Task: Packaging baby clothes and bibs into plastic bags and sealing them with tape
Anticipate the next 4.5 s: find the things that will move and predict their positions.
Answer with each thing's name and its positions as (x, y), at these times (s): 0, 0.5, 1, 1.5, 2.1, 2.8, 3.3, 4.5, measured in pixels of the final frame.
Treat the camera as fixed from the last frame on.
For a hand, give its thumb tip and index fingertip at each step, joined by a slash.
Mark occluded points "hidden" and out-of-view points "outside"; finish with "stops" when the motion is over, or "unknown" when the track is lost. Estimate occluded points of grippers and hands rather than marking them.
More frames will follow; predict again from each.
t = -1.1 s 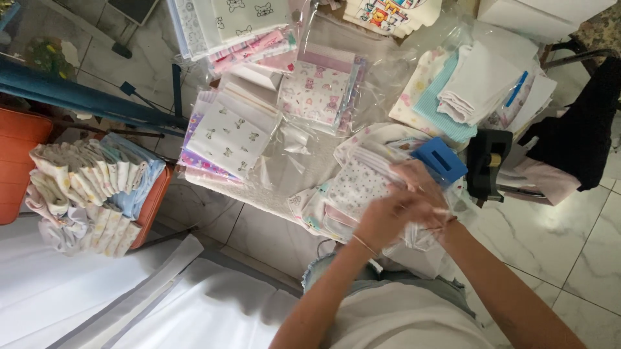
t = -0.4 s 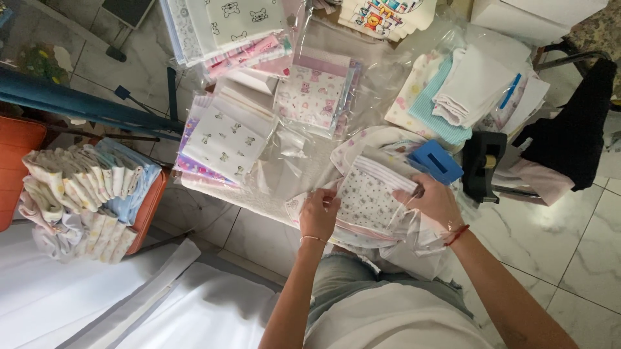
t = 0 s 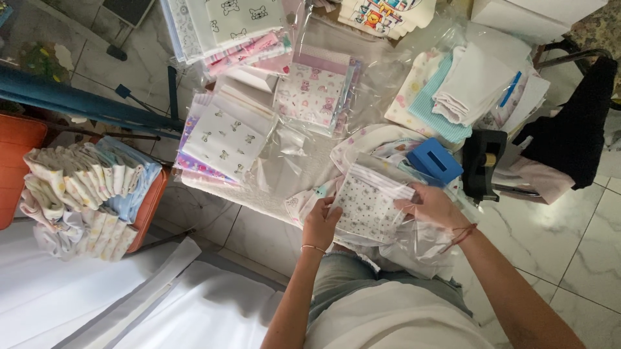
folded floral and striped baby cloths: (374, 200) (375, 200) (368, 198) (373, 200) (357, 197) (356, 194) (357, 195) (369, 195)
clear plastic bag: (396, 213) (400, 213) (393, 205) (402, 207) (385, 201) (381, 200) (384, 197) (396, 196)
left hand: (340, 210)/(335, 201) (337, 210)/(334, 200) (347, 219)/(335, 199) (372, 184)/(371, 176) (319, 186)/(322, 175) (321, 187)/(324, 175) (332, 189)/(325, 175) (391, 183)/(401, 144)
right hand: (400, 202)/(406, 198) (402, 206)/(401, 200) (411, 190)/(405, 172) (474, 235)/(451, 234) (403, 209)/(392, 193) (373, 193)/(379, 188) (380, 186)/(385, 183) (428, 252)/(430, 257)

